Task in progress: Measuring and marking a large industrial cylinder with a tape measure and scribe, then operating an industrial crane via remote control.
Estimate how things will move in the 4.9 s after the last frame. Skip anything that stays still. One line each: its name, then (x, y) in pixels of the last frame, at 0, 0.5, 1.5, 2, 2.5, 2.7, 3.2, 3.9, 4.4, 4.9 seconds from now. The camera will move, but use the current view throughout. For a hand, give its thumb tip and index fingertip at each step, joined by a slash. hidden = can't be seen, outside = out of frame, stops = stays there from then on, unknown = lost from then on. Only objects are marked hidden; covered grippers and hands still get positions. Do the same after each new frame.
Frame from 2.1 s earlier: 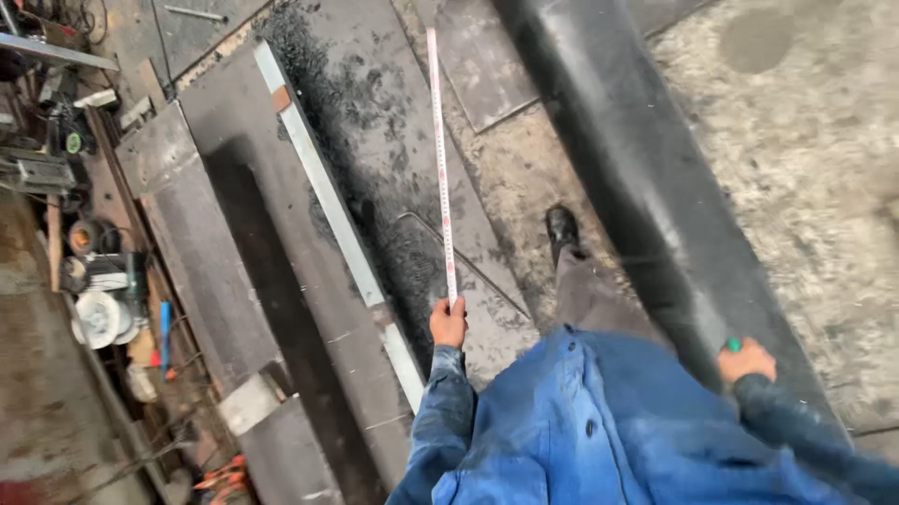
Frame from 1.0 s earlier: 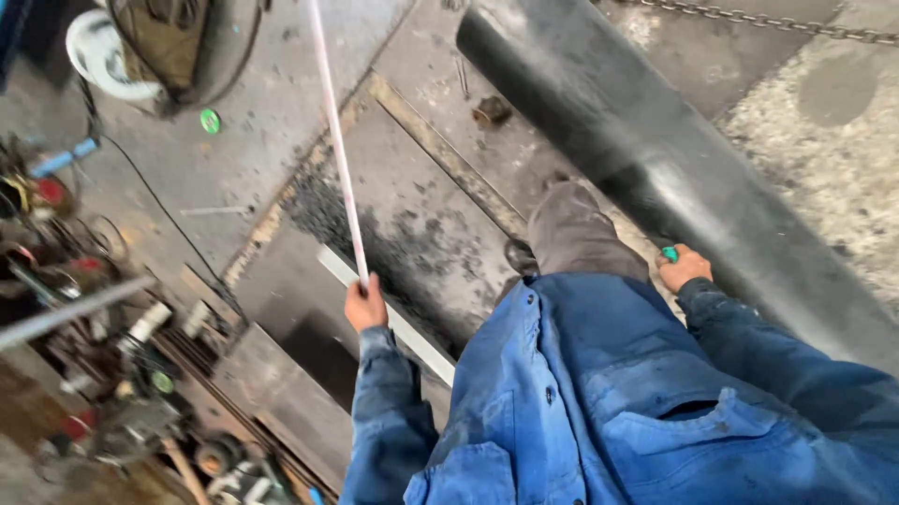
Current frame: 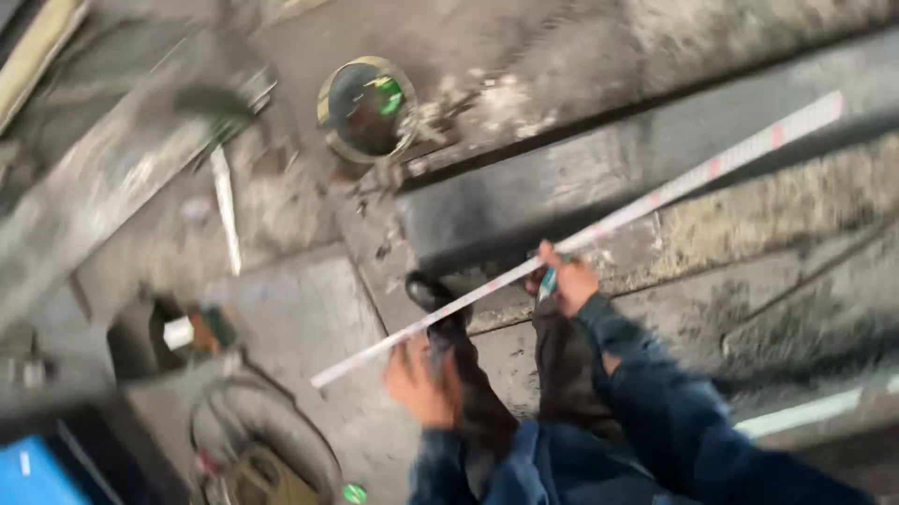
white measuring rule with red marks: (562, 250) (533, 154) hidden hidden hidden hidden hidden hidden hidden hidden
green marker pen: (548, 283) (611, 113) hidden hidden hidden hidden hidden hidden hidden hidden
dark metal scribing dividers: (459, 277) (459, 277) (449, 267) (445, 264) (449, 312) (480, 274) (480, 213) stops
left hand: (450, 352)/(419, 338) (473, 370)/(446, 368) (456, 361)/(441, 360) (432, 379)/(424, 381) (432, 376)/(423, 380) (441, 314)/(445, 311) (462, 210)/(468, 205) stops
right hand: (545, 245)/(540, 253) (614, 87)/(612, 91) (469, 295)/(468, 289) (447, 273)/(453, 257) (447, 318)/(452, 315) (466, 276)/(469, 267) (471, 218)/(471, 209) (471, 216)/(470, 207) stops

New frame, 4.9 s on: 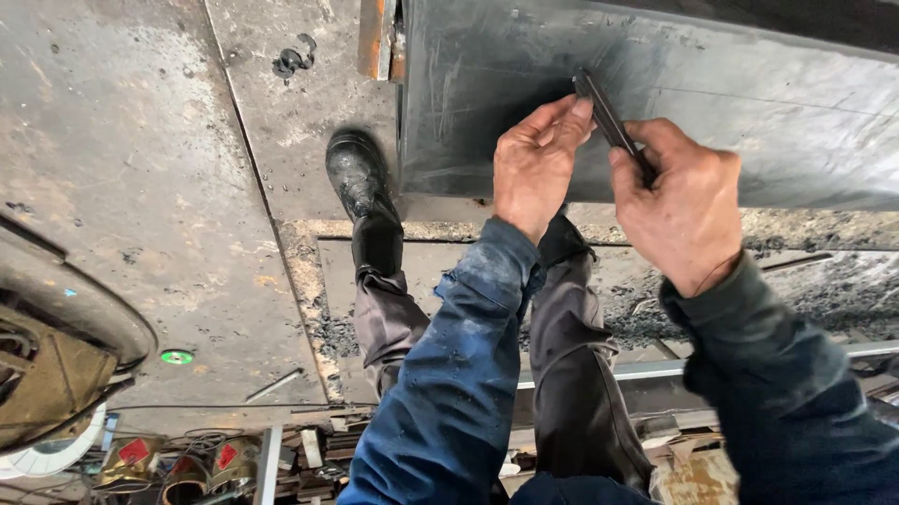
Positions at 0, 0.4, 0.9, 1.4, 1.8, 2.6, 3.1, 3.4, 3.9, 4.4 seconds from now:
dark metal scribing dividers: (614, 128) (573, 99) (619, 98) (613, 130) (572, 127) (727, 193) (843, 168) (837, 162) (837, 160) (849, 155)
left hand: (583, 109)/(583, 99) (587, 146)/(588, 106) (603, 98)/(628, 117) (598, 99)/(616, 119) (546, 135)/(570, 150) (694, 170)/(700, 164) (815, 147)/(801, 132) (813, 144)/(793, 127) (815, 143)/(790, 128) (818, 141)/(799, 126)
right hand: (619, 149)/(628, 138) (603, 138)/(602, 110) (624, 108)/(627, 114) (622, 191)/(625, 133) (576, 160)/(587, 145) (733, 233)/(725, 219) (866, 192)/(866, 184) (862, 188)/(864, 181) (863, 186)/(866, 179) (882, 177)/(881, 170)

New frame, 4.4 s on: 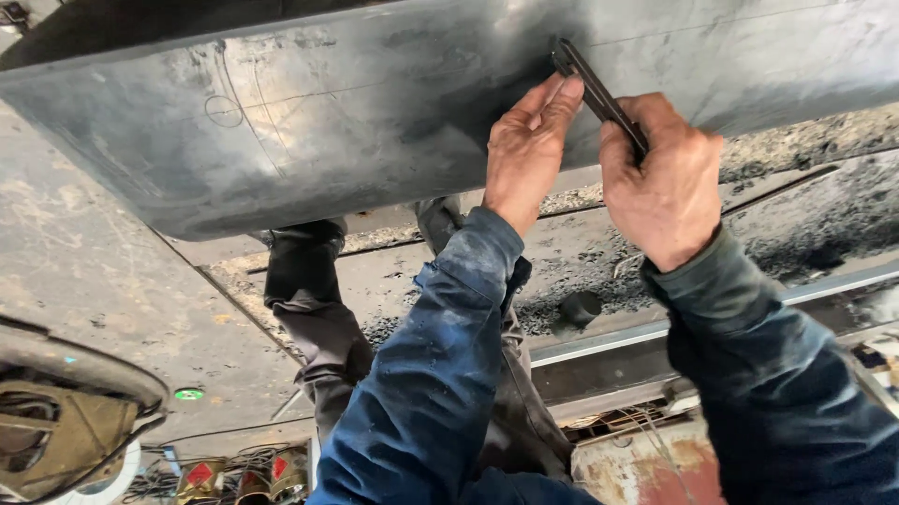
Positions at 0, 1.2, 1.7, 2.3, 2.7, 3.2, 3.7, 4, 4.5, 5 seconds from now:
dark metal scribing dividers: (603, 100) (603, 85) (584, 89) (611, 81) (593, 92) outside (890, 61) (892, 55) (893, 53) (858, 26)
left hand: (573, 91)/(572, 72) (582, 72)/(599, 94) (569, 75)/(579, 98) (514, 78)/(530, 76) (506, 60)/(518, 64) (511, 87)/(500, 88) (858, 36)/(822, 30) (857, 32)/(824, 28) (857, 30)/(824, 30) (801, 58)/(793, 49)
right hand: (620, 123)/(621, 114) (619, 94)/(622, 91) (614, 146)/(618, 96) (661, 73)/(621, 94) (618, 87)/(602, 111) (884, 122)/(882, 103) outside outside outside outside

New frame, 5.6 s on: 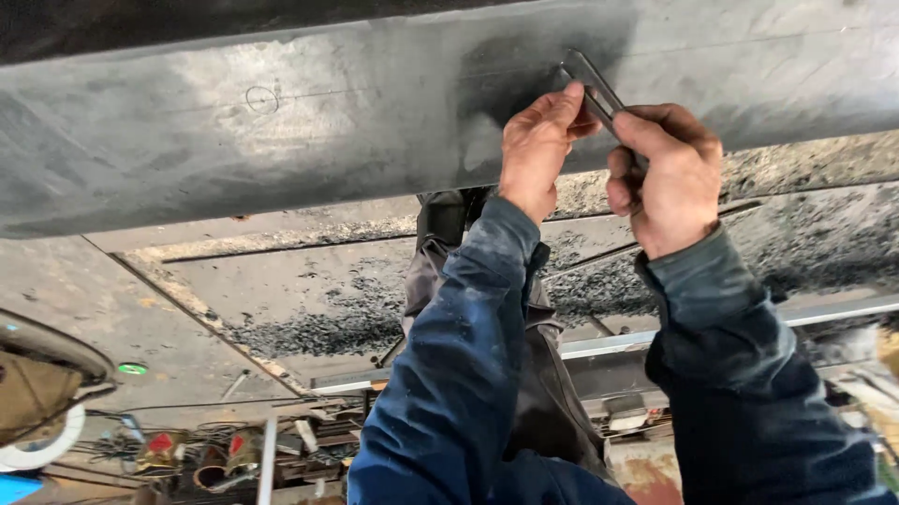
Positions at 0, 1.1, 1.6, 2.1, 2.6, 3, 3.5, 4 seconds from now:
dark metal scribing dividers: (601, 101) (567, 94) (756, 119) (876, 78) (880, 78) (876, 61) (844, 40) (875, 69)
left hand: (576, 89)/(590, 104) (499, 104)/(510, 96) (716, 99)/(708, 91) (849, 54)/(820, 47) (848, 53)/(822, 48) (823, 59)/(820, 46) (818, 67)/(823, 66) (848, 46)/(845, 65)
right hand: (626, 118)/(619, 121) (596, 83)/(573, 102) (775, 156)/(767, 151) outside outside outside outside outside

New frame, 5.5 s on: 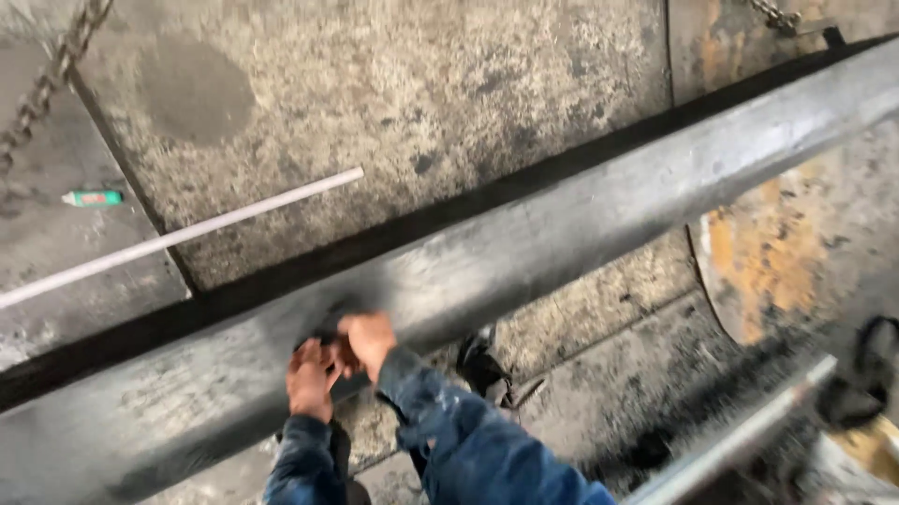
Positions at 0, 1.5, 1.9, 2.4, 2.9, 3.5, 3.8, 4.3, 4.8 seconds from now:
dark metal scribing dividers: (337, 365) (507, 266) (506, 262) (505, 260) (484, 254) (507, 256) (501, 257) (493, 259) (549, 251)
left hand: (313, 342)/(320, 344) (486, 258)/(483, 255) (485, 255)/(482, 255) (482, 256)/(486, 254) (485, 262)/(491, 259) (490, 254)/(503, 261) (492, 259)/(499, 276) (477, 264)/(488, 264) (509, 257)/(514, 260)
right hand: (343, 324)/(337, 341) (518, 273)/(520, 270) (518, 269)/(520, 266) (515, 263)/(518, 257) (498, 251)/(493, 246) (514, 258)/(517, 251) (511, 271)/(505, 252) (488, 248)/(486, 258) (566, 257)/(555, 260)

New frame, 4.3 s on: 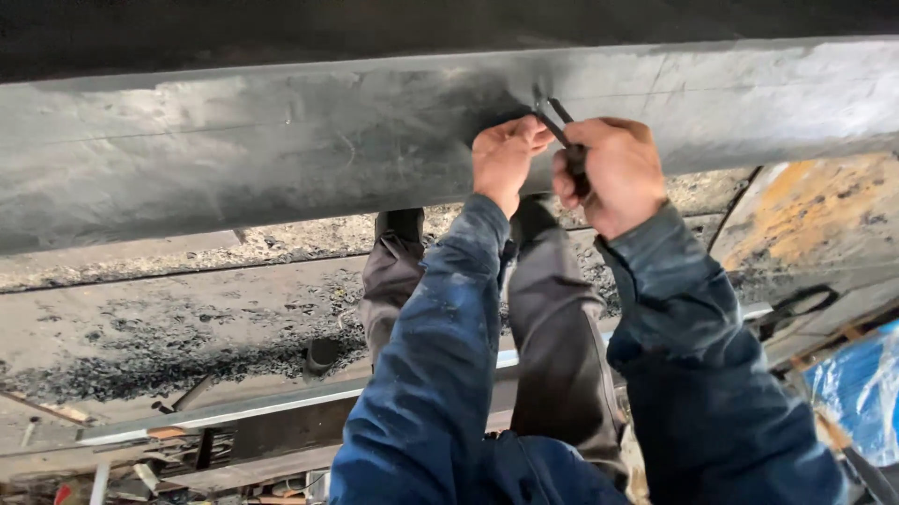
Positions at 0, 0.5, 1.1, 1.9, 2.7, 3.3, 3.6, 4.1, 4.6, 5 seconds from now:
dark metal scribing dividers: (563, 132) (649, 164) (769, 135) (781, 126) (759, 94) (783, 128) (771, 118) (809, 111) (779, 134) outside
left hand: (530, 117)/(543, 122) (585, 138)/(585, 141) (741, 116)/(724, 105) (752, 106)/(733, 95) (739, 111)/(733, 109) (758, 99)/(748, 113) (753, 90)/(747, 103) (712, 94)/(717, 104) (722, 85)/(724, 96) (835, 100)/(814, 114)
right hand: (576, 128)/(563, 142) (668, 185)/(646, 179) (800, 155)/(800, 146) (809, 146)/(808, 136) (804, 134)/(814, 112) (802, 149)/(821, 134) (778, 167)/(803, 124) (843, 106)/(822, 114) (837, 151)/(815, 143) outside

